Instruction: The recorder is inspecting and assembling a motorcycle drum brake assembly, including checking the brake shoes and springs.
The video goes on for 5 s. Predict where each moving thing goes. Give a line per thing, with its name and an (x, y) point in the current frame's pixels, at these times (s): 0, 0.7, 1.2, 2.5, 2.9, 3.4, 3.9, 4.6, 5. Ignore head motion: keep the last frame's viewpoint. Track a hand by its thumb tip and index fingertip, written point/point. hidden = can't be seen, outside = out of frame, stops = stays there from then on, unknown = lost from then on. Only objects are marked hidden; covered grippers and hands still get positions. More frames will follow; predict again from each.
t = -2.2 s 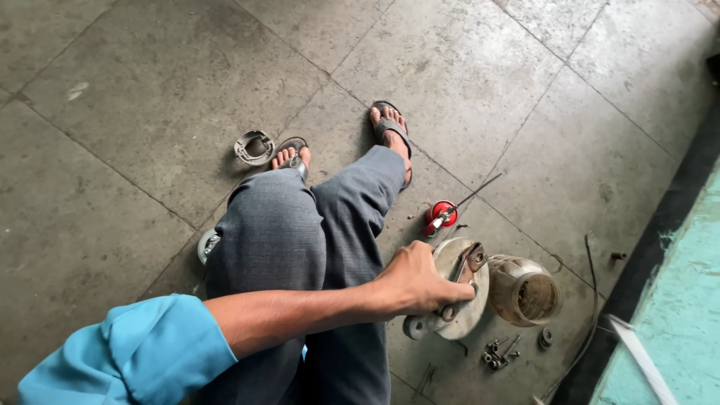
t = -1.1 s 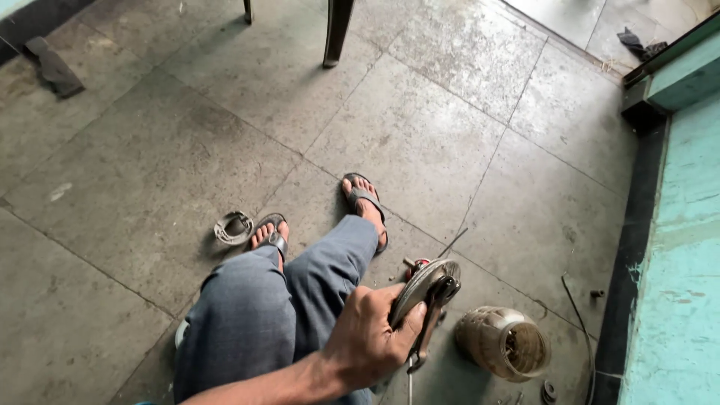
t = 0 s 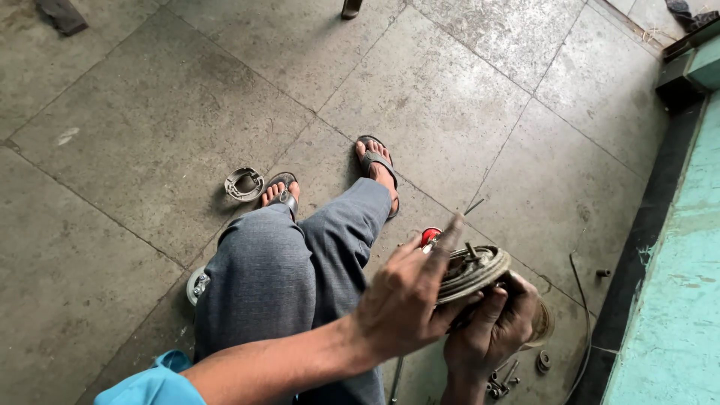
round metal drum brake backing plate with lever: (470, 276) (476, 270) (469, 272) (482, 349) (469, 347) (474, 347) (456, 317) (466, 310) (461, 307)
left hand: (474, 295)/(456, 226) (468, 291)/(461, 231) (482, 292)/(459, 234) (495, 345)/(473, 315) (487, 368)/(458, 316) (493, 368)/(442, 335) (462, 277)/(440, 311) (482, 295)/(454, 302) (455, 271)/(425, 305)
right hand: (507, 292)/(503, 275) (512, 279)/(483, 273) (491, 287)/(491, 272) (539, 331)/(517, 319) (519, 330)/(488, 314) (535, 356)/(492, 327) (477, 336)/(500, 314) (500, 311)/(471, 293) (473, 315)/(488, 294)

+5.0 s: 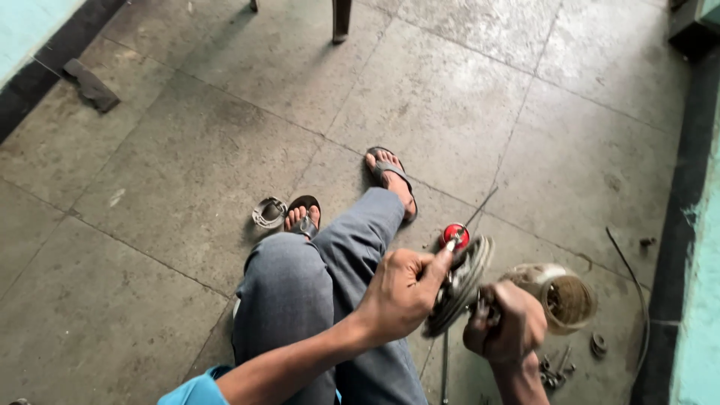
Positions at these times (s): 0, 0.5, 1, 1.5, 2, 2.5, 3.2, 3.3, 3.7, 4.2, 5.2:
round metal drum brake backing plate with lever: (461, 286) (459, 300) (441, 284) (464, 280) (459, 282) (457, 294) (456, 291) (458, 295) (458, 292) (465, 280) (441, 277)
left hand: (446, 251)/(426, 289) (457, 255)/(434, 298) (472, 306)/(429, 295) (458, 258)/(434, 293) (469, 267)/(436, 289) (472, 275)/(438, 295) (463, 262)/(434, 284) (464, 265)/(434, 287) (465, 266)/(433, 289) (463, 265)/(435, 279) (433, 252)/(422, 281)
right hand: (476, 292)/(490, 270) (462, 308)/(487, 288) (483, 278)/(467, 288) (476, 313)/(493, 286) (508, 289)/(478, 284) (496, 302)/(474, 284) (494, 308)/(482, 285) (487, 310)/(483, 285) (468, 311)/(488, 279) (519, 289)/(487, 275) (458, 284)/(465, 270)

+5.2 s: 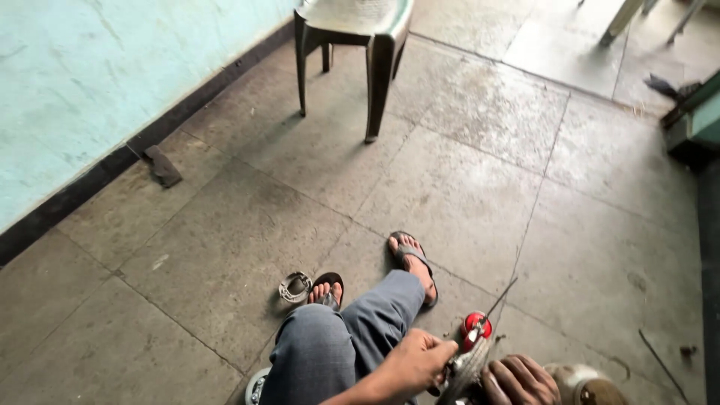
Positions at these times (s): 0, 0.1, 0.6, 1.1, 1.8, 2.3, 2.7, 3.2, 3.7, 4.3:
round metal drum brake backing plate with lever: (467, 371) (476, 372) (482, 376) (476, 353) (473, 364) (464, 373) (470, 366) (470, 371) (473, 376) (468, 360)
left hand: (458, 344)/(448, 373) (466, 347)/(452, 378) (472, 341)/(449, 384) (481, 355)/(450, 377) (464, 338)/(449, 380) (463, 337)/(452, 380) (470, 347)/(449, 377) (464, 339)/(459, 381) (467, 349)/(460, 387) (464, 340)/(445, 373)
right hand: (484, 382)/(490, 366) (496, 379)/(498, 367) (492, 386)/(510, 363) (527, 355)/(505, 350) (509, 370)/(511, 359) (476, 393)/(503, 372) (515, 371)/(503, 364) (500, 388)/(512, 371) outside/(520, 383) (513, 372)/(498, 361)

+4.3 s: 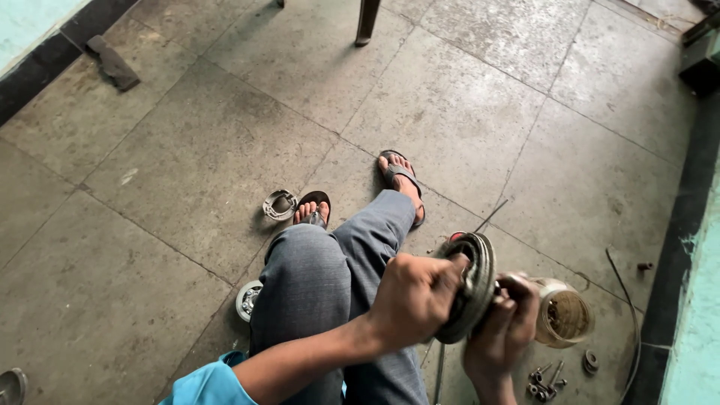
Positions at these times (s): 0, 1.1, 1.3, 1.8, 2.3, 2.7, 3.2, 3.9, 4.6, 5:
round metal drum brake backing plate with lever: (469, 286) (463, 297) (470, 288) (476, 303) (466, 299) (479, 300) (475, 331) (511, 335) (494, 214) (495, 233)
left hand: (472, 268)/(445, 299) (463, 266)/(438, 302) (473, 274)/(445, 305) (486, 291)/(449, 305) (463, 260)/(446, 305) (502, 338)/(443, 314) (466, 249)/(474, 304) (516, 270)/(493, 312) (497, 188)/(476, 221) (496, 193)/(484, 236)
right hand: (513, 296)/(496, 285) (499, 302)/(487, 292) (508, 293)/(491, 283) (514, 291)/(493, 282) (490, 313)/(509, 289) (534, 280)/(510, 273) (482, 323)/(523, 295) (570, 305)/(559, 306) (528, 211)/(506, 221) (496, 255)/(518, 223)

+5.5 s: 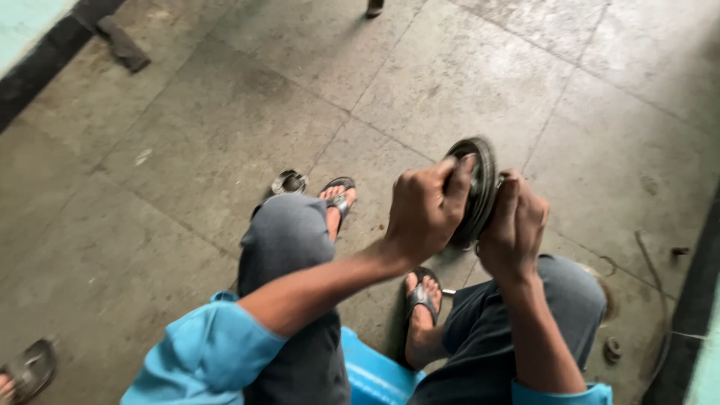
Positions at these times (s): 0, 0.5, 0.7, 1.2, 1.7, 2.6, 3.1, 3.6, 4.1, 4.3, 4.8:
round metal drum brake backing plate with lever: (474, 192) (456, 209) (463, 174) (485, 212) (479, 196) (448, 239) (459, 201) (477, 218) (488, 224) (474, 234) (502, 228)
left hand: (474, 161)/(459, 191) (471, 197)/(452, 196) (452, 156)/(447, 188) (468, 188)/(447, 224) (472, 188)/(457, 211) (451, 213)/(436, 234) (442, 192)/(438, 224) (479, 209)/(457, 214) (483, 209)/(474, 225) (468, 209)/(449, 233) (498, 230)/(492, 213)
right hand: (512, 177)/(493, 186) (496, 184)/(477, 219) (486, 179)/(469, 207) (471, 229)/(495, 213) (520, 197)/(484, 222) (449, 239)/(471, 232) (476, 211)/(481, 211) (527, 203)/(485, 213) (520, 227)/(499, 224) (487, 252)/(500, 231) (555, 224)/(511, 231)

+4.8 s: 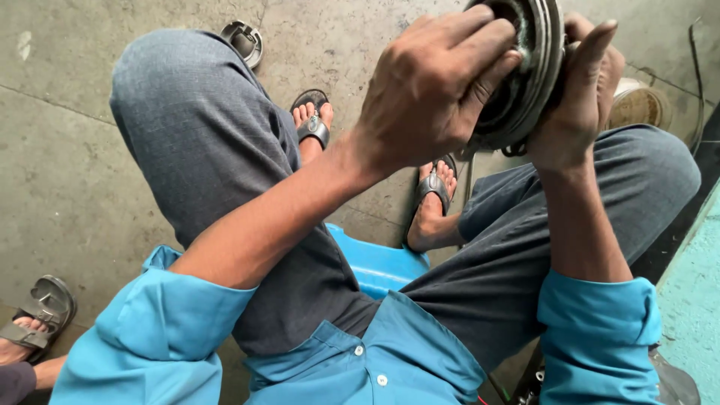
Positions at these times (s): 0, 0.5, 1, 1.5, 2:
round metal drum brake backing plate with lever: (522, 68) (468, 83) (483, 60) (477, 103) (462, 107)
left hand: (516, 67)/(504, 39) (443, 50)/(442, 91) (464, 33)/(452, 75) (483, 96)/(470, 77) (443, 75)/(424, 120)
right hand: (613, 37)/(533, 74) (485, 102)/(510, 64) (539, 44)/(508, 80) (530, 56)/(490, 112) (478, 113)/(498, 96)

